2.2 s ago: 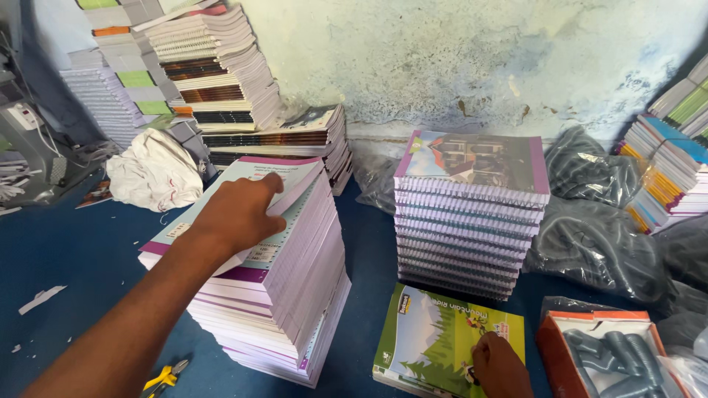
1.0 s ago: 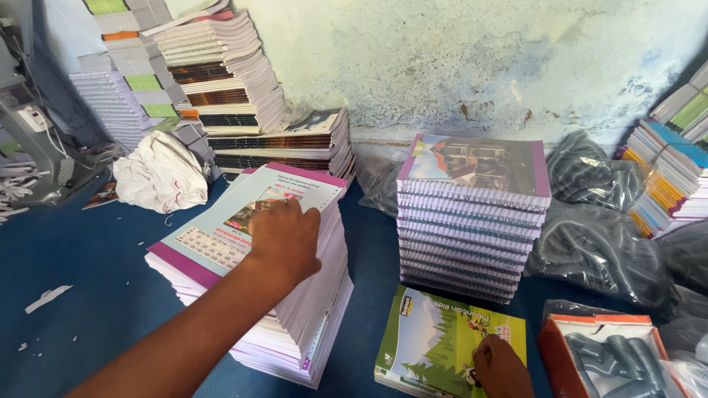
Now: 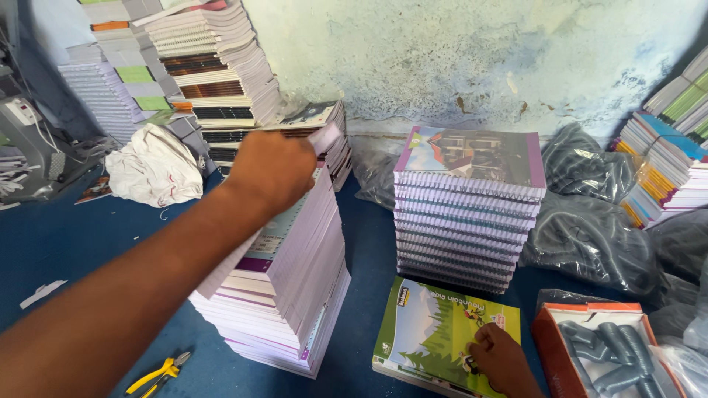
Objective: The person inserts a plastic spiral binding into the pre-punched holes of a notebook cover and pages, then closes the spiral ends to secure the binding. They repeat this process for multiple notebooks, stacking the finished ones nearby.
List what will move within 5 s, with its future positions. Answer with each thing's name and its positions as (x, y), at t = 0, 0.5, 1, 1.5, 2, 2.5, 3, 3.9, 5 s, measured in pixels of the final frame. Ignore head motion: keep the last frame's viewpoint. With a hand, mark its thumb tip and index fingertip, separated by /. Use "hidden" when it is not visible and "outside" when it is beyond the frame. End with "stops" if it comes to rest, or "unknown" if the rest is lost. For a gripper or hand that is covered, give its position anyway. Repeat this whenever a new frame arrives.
purple punched notebook with house cover: (269, 208) (351, 153) (461, 227) (446, 300) (457, 335) (463, 348) (475, 345) (475, 324) (473, 320)
left hand: (306, 182)/(294, 167) (374, 83)/(337, 83) (425, 167)/(411, 178) (391, 266)/(398, 276) (402, 333)/(405, 326) (395, 349)/(397, 344) (416, 330)/(416, 335) (412, 327)/(397, 292) (410, 317)/(406, 306)
right hand: (472, 347)/(479, 344) (476, 315)/(464, 326) (545, 308)/(456, 298) (500, 345)/(506, 320) (517, 355)/(523, 335) (524, 352)/(526, 330) (529, 341)/(529, 339) (552, 347)/(551, 310) (535, 341)/(530, 328)

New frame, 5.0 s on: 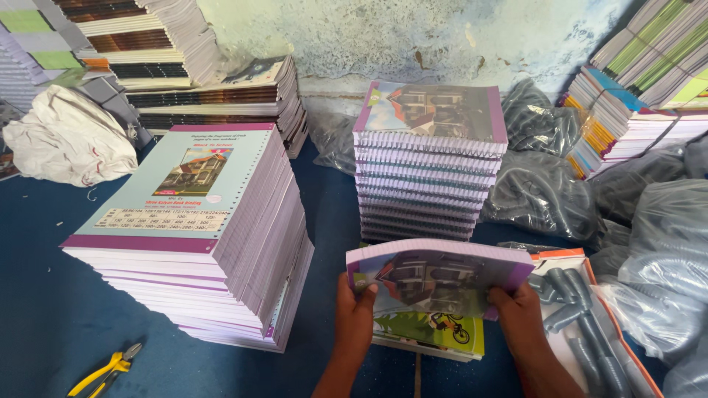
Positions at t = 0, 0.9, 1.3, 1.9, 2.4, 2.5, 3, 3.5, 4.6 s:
purple punched notebook with house cover: (436, 280) (425, 279) (431, 284) (431, 258) (441, 249) (442, 253) (451, 266) stops
left hand: (374, 284)/(369, 273) (377, 287)/(372, 275) (376, 288)/(370, 273) (390, 285)/(373, 266) (404, 261)/(390, 252) (404, 265)/(387, 251) (412, 269)/(393, 257) stops
right hand: (492, 293)/(488, 282) (463, 264)/(450, 210) (423, 272)/(420, 247) (446, 252)/(437, 241) (471, 258)/(466, 246) (474, 265)/(469, 251) (478, 273)/(478, 256) (474, 277)/(475, 261) (474, 277)/(475, 262)

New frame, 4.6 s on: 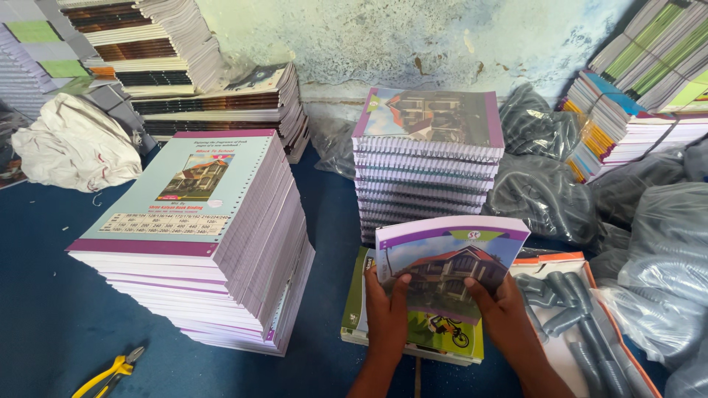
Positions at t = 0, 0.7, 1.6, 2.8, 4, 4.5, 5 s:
purple punched notebook with house cover: (448, 270) (434, 303) (436, 267) (418, 288) (420, 310) (435, 320) (440, 324)
left hand: (406, 273)/(394, 266) (413, 316)/(415, 321) (392, 289)/(384, 281) (378, 316)/(371, 312) (411, 336)/(393, 326) (435, 348)/(431, 350) (439, 351)/(437, 359)
right hand: (470, 281)/(471, 266) (446, 268)/(447, 245) (458, 276)/(459, 262) (445, 293)/(445, 277) (441, 283)/(440, 260) (441, 287)/(436, 262) (435, 289)/(426, 263)

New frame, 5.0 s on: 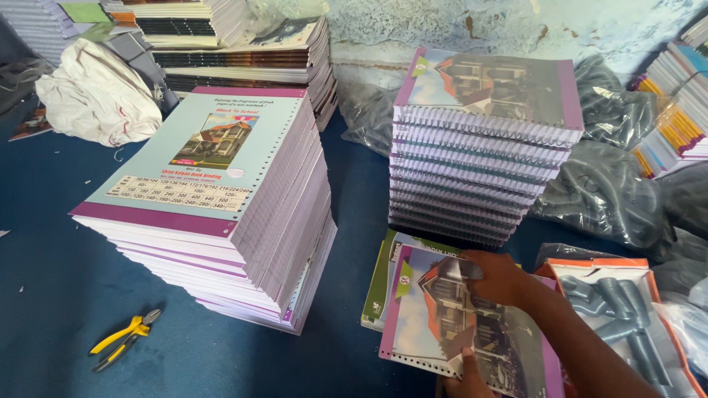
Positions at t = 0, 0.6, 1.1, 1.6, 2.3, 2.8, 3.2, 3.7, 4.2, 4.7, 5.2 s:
purple punched notebook with house cover: (469, 321) (467, 321) (470, 322) (467, 325) (471, 317) (465, 308) (456, 301) stops
left hand: (464, 346)/(460, 354) (425, 351)/(427, 348) (429, 354)/(421, 342) (371, 342)/(386, 344) (386, 330)/(392, 332) (381, 326)/(385, 326) (375, 322)/(378, 324) (353, 311)/(373, 322) (365, 337)/(380, 350) (387, 349)/(396, 360) (397, 353)/(403, 367)
right hand: (471, 285)/(463, 254) (465, 286)/(458, 253) (467, 288)/(450, 253) (463, 282)/(462, 251) (552, 346)/(549, 351) (538, 332)/(535, 336) (526, 324)/(528, 327) (551, 321)/(548, 323) (608, 350)/(613, 352) (630, 370)/(624, 358) (650, 335)/(663, 330)

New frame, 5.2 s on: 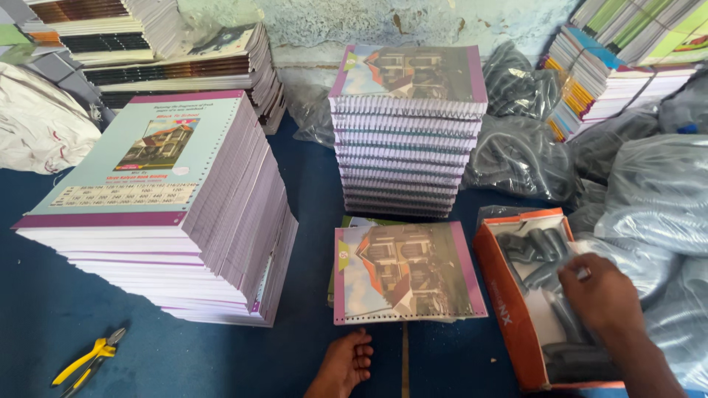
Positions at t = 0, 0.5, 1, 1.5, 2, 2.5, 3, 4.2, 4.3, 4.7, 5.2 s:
gray plastic spiral coil: (579, 265) (475, 328) (403, 368) (397, 368) (391, 366) (388, 378) (377, 360) (361, 345) (368, 353) (398, 367) (397, 371)
left hand: (362, 330)/(369, 343) (362, 340)/(360, 360) (397, 381)/(398, 355) (405, 385)/(397, 365) (381, 371)/(380, 363) (378, 385)/(373, 380) (366, 361)/(370, 367) (334, 353)/(339, 349) (352, 360)/(360, 360) (391, 380)/(395, 371) (399, 385)/(395, 375)
right hand: (560, 270)/(572, 265) (500, 334)/(497, 325) (407, 386)/(401, 367) (421, 373)/(408, 364) (446, 358)/(433, 363) (430, 363)/(427, 379) (438, 357)/(440, 368) (487, 339)/(486, 345) (470, 341)/(469, 349) (436, 351)/(436, 350) (404, 382)/(402, 366)

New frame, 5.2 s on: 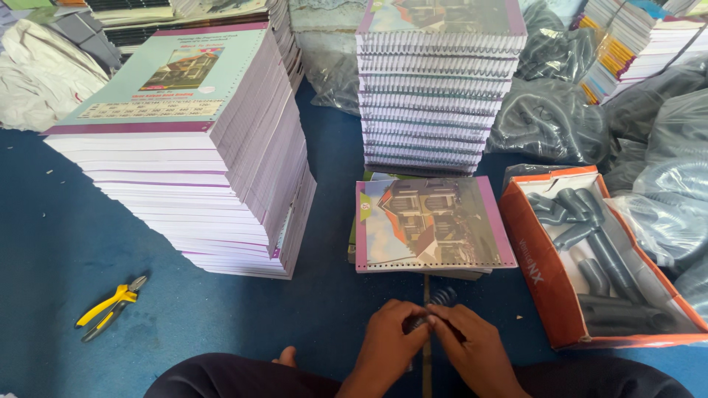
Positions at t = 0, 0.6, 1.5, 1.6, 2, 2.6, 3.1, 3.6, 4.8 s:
gray plastic spiral coil: (426, 313) (430, 321) (412, 290) (410, 287) (404, 286) (432, 314) (429, 318) (430, 309) (440, 316)
left hand: (429, 325)/(424, 317) (442, 339)/(423, 309) (370, 307)/(367, 295) (357, 303)/(349, 291) (327, 294)/(316, 287) (420, 320)/(423, 324) (423, 319)/(423, 326) (427, 319)/(421, 310) (423, 322)/(428, 321)
right hand: (434, 324)/(431, 309) (455, 310)/(452, 312) (512, 291)/(515, 300) (520, 291)/(522, 298) (538, 292)/(537, 299) (469, 304)/(471, 315) (436, 326)/(431, 311) (436, 324)/(436, 317) (490, 296)/(489, 307)

